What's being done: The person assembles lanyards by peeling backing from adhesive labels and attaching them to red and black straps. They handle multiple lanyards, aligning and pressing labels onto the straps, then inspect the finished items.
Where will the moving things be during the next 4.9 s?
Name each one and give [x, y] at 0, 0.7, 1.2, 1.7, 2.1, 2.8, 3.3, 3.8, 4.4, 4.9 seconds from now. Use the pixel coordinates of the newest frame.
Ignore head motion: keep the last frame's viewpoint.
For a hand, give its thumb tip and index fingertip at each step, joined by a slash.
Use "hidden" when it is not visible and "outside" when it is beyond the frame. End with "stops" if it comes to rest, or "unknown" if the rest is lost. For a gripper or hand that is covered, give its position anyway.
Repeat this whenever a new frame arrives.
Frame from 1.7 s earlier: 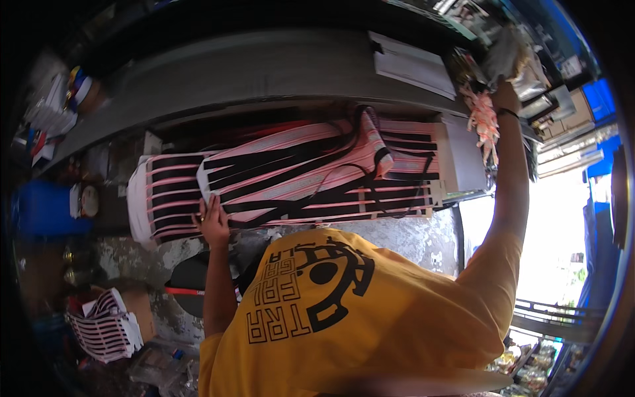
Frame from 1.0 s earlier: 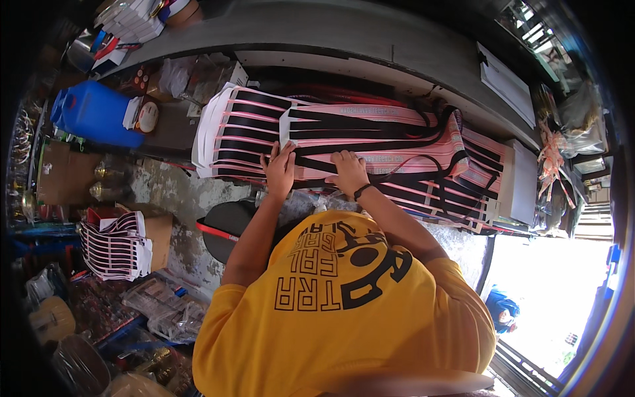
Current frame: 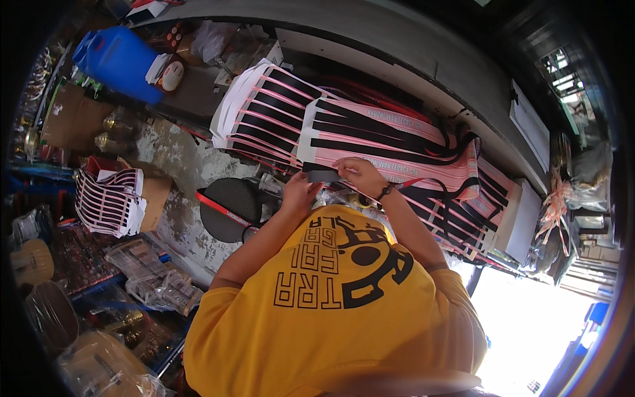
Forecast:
bunch of red and black lanyard straps: [372, 174] [389, 169] [384, 174] [376, 173] [366, 167] [376, 197] [377, 198] [354, 188] [354, 193] [353, 194]
left hand: [312, 173]/[312, 171] [333, 168]/[337, 156] [348, 141]/[351, 132] [353, 149]/[353, 128] [337, 149]/[343, 129] [353, 166]/[362, 151] [361, 170]/[370, 160] [281, 159]/[293, 163] [282, 161]/[298, 161] [293, 158]/[303, 153]
right hand: [341, 170]/[341, 169] [395, 129]/[375, 147] [384, 136]/[364, 157] [359, 162]/[358, 153] [359, 167]/[358, 150] [353, 148]/[341, 141] [356, 149]/[347, 143] [336, 146]/[335, 137] [332, 146]/[336, 140] [313, 168]/[316, 154]

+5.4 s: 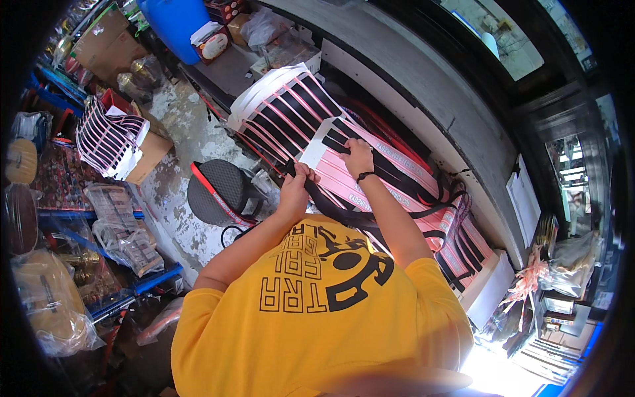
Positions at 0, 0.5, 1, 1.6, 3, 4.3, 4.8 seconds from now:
bunch of red and black lanyard straps: [352, 215] [352, 217] [358, 215] [358, 211] [391, 196] hidden hidden
pink printed paper sheet: [392, 187] [392, 187] [392, 187] [392, 187] [392, 187] [426, 359] outside
left hand: [297, 162]/[306, 174] [309, 165]/[309, 164] [300, 163]/[308, 172] [309, 163]/[305, 160] [274, 127]/[294, 136] unknown
right hand: [342, 153]/[348, 148] [330, 163]/[333, 156] [344, 145]/[348, 139] [330, 158]/[336, 149] [322, 194]/[332, 163] [435, 392]/[444, 384] outside

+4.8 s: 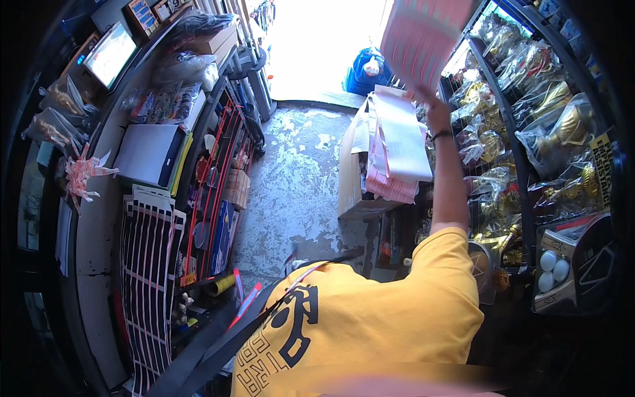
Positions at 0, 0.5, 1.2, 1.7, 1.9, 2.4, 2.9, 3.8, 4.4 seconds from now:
bunch of red and black lanyard straps: hidden [199, 318] [196, 318] [208, 354] [210, 369] [182, 354] [189, 356] [192, 348] [201, 356]
pink printed paper sheet: [422, 40] [398, 153] [396, 142] stops
right hand: [430, 100]/[421, 88] [408, 175]/[405, 163] [132, 274]/[109, 254] [161, 300]/[148, 308] [174, 326]/[165, 342] [183, 333]/[164, 356] [184, 340]/[160, 356] [180, 329]/[150, 353] [213, 344]/[196, 359]

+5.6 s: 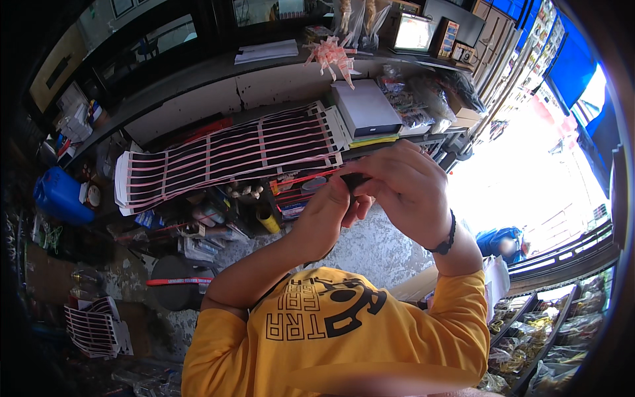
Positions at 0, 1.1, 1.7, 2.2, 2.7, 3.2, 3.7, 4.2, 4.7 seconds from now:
bunch of red and black lanyard straps: [352, 185] [321, 241] [324, 208] [342, 196] [347, 187] [349, 161] [379, 161] [389, 174] [390, 179]
left hand: [335, 176]/[373, 190] [339, 183]/[373, 163] [362, 117]/[364, 116] [364, 88]/[349, 87] [358, 153]/[371, 145] [359, 166]/[364, 163] [321, 221]/[325, 213] [316, 234]/[319, 207] [312, 215]/[322, 197]
right hand: [375, 185]/[361, 168] [369, 164]/[356, 157] [327, 170]/[330, 112] [342, 133]/[334, 116] [366, 70]/[342, 83] [418, 7]/[394, 13] [522, 33]/[523, 41] [538, 71]/[539, 75] [542, 74]/[539, 80]

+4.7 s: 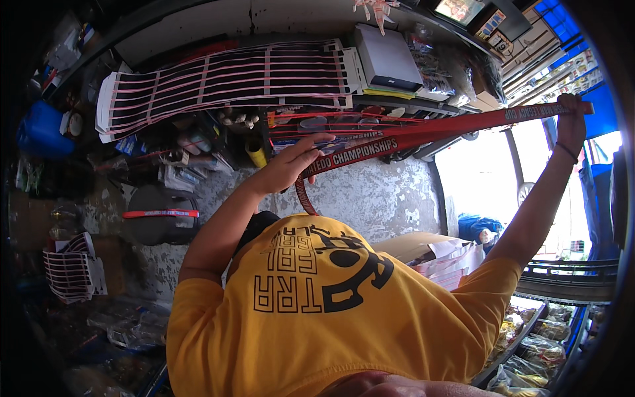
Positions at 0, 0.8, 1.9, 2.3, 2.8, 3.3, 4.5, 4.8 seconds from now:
bunch of red and black lanyard straps: [412, 137] [418, 138] [410, 147] [409, 147] [410, 140] [424, 131] [415, 141] [405, 135]
left hand: [317, 157]/[332, 139] [329, 174]/[334, 149] [311, 167]/[317, 157] [301, 152]/[318, 133] [309, 164]/[321, 147] [310, 175]/[318, 147] [288, 168]/[298, 154] [289, 157]/[293, 152]
right hand: [582, 102]/[578, 106] [581, 105]/[580, 105] [592, 107]/[587, 107] [590, 100]/[587, 103] [587, 99]/[585, 99] [586, 103]/[585, 101] [582, 88]/[575, 78] [581, 88]/[575, 76]

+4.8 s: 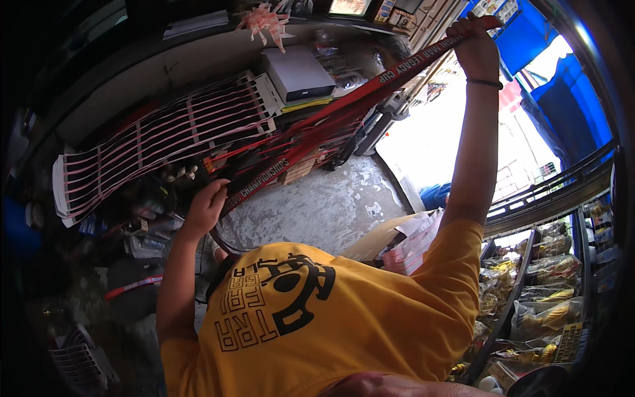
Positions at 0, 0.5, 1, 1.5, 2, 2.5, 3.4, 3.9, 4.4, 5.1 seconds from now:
bunch of red and black lanyard straps: [316, 134] [312, 135] [312, 137] [306, 139] [306, 136] [308, 142] [341, 115] [345, 120] [328, 117] [260, 138]
left hand: [227, 191]/[230, 185] [232, 193]/[224, 189] [231, 187]/[232, 177] [246, 199]/[242, 180] [234, 186]/[239, 178] [237, 197]/[222, 158] [239, 209]/[229, 200] [232, 209]/[220, 201] [209, 216]/[202, 211] [148, 269]/[139, 268]

